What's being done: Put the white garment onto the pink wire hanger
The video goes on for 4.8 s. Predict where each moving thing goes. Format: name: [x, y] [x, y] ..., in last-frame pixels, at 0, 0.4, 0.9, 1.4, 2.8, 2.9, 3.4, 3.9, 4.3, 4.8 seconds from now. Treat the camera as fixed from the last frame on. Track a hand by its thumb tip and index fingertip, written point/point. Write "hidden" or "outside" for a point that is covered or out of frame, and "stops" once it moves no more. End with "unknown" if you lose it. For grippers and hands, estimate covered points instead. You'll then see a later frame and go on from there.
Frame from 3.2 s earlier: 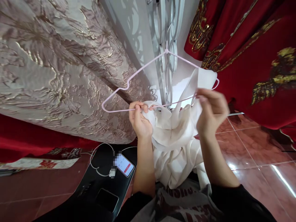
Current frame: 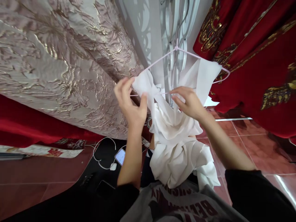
white garment: [177, 134] [175, 136] [175, 138] [172, 137] [182, 135] [182, 135] [178, 139] [170, 138] [179, 138] [189, 132]
left hand: [148, 97]/[134, 85] [159, 101]/[151, 98] [154, 96]/[152, 93] [136, 109]/[130, 103] [147, 102]/[148, 102] [147, 102]/[148, 102] [155, 105]/[154, 103] [112, 80]/[133, 90] [149, 86]/[142, 100] [144, 82]/[136, 99]
right hand: [174, 96]/[171, 95] [174, 102]/[172, 103] [173, 103]/[172, 104] [176, 104]/[172, 104] [246, 64]/[249, 68] [253, 74]/[257, 74] [192, 99]/[188, 102] [187, 98]/[187, 104] [208, 99]/[202, 96] [251, 59]/[245, 71]

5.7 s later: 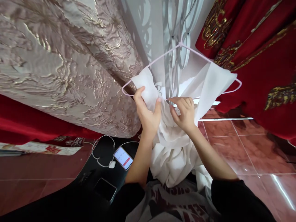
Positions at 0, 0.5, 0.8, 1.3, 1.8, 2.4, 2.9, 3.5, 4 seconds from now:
white garment: [176, 134] [177, 137] [176, 137] [177, 137] [178, 137] [181, 138] [180, 138] [179, 138] [173, 139]
pink wire hanger: [180, 45] [182, 47] [183, 46] [181, 47] [180, 46] [179, 46] [178, 47] [185, 44] [189, 44]
left hand: [158, 100]/[146, 91] [158, 95]/[148, 89] [113, 102]/[101, 97] [146, 104]/[147, 105] [142, 101]/[145, 104] [144, 98]/[146, 102] [143, 99]/[144, 102] [151, 100]/[152, 103] [122, 100]/[117, 95]
right hand: [173, 106]/[168, 101] [176, 106]/[170, 103] [179, 105]/[173, 104] [199, 105]/[203, 93] [219, 76]/[211, 82] [224, 88]/[223, 90] [235, 79]/[238, 88] [219, 93]/[208, 88] [194, 93]/[197, 105]

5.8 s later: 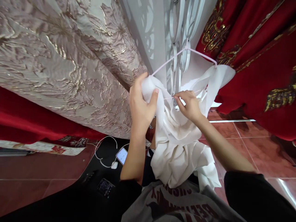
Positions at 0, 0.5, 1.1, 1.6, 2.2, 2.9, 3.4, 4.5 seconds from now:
white garment: [179, 133] [180, 136] [178, 136] [179, 136] [180, 137] [179, 137] [182, 135] [186, 138]
pink wire hanger: [188, 48] [185, 50] [185, 50] [185, 51] [185, 50] [184, 50] [185, 50] [180, 51]
left hand: [160, 92]/[150, 76] [165, 101]/[160, 103] [145, 107]/[145, 101] [152, 107]/[150, 107] [160, 99]/[153, 94] [151, 103]/[151, 101] [153, 103]/[155, 105] [148, 98]/[149, 101]
right hand: [175, 97]/[173, 99] [175, 102]/[173, 104] [174, 103]/[172, 105] [175, 104]/[172, 105] [175, 103]/[172, 104] [174, 105]/[169, 103] [205, 90]/[216, 86] [257, 99]/[259, 115]

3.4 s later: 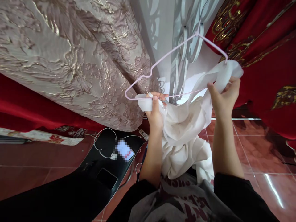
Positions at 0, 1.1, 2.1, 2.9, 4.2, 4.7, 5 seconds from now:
white garment: [184, 129] [189, 133] [177, 132] [191, 130] [181, 127] [180, 128] [178, 129]
pink wire hanger: [197, 35] [191, 37] [198, 36] [192, 36] [193, 35] [195, 36] [195, 37]
left hand: [157, 95]/[159, 98] [152, 90]/[152, 93] [128, 77]/[135, 81] [153, 72]/[146, 84] [153, 74]/[148, 75] [124, 77]/[111, 64] [134, 101]/[127, 99]
right hand: [211, 84]/[223, 81] [266, 96]/[265, 113] [190, 95]/[193, 102] unknown

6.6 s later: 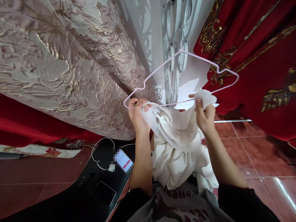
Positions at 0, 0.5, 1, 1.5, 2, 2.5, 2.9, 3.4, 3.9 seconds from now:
white garment: [178, 139] [173, 138] [176, 139] [187, 137] [186, 138] [184, 136] [181, 136] stops
left hand: [144, 103]/[138, 101] [112, 105]/[97, 96] [149, 78]/[152, 80] [145, 79]/[151, 81] [143, 78]/[149, 79] [144, 79]/[150, 79] [146, 80]/[153, 82] [147, 79]/[153, 82] [151, 81]/[152, 78]
right hand: [197, 99]/[188, 98] [197, 100]/[189, 103] [207, 101]/[195, 100] [272, 69]/[246, 80] [295, 79]/[264, 95] [239, 87]/[263, 109] [229, 93]/[214, 113] [213, 106]/[211, 100] [215, 77]/[208, 92]

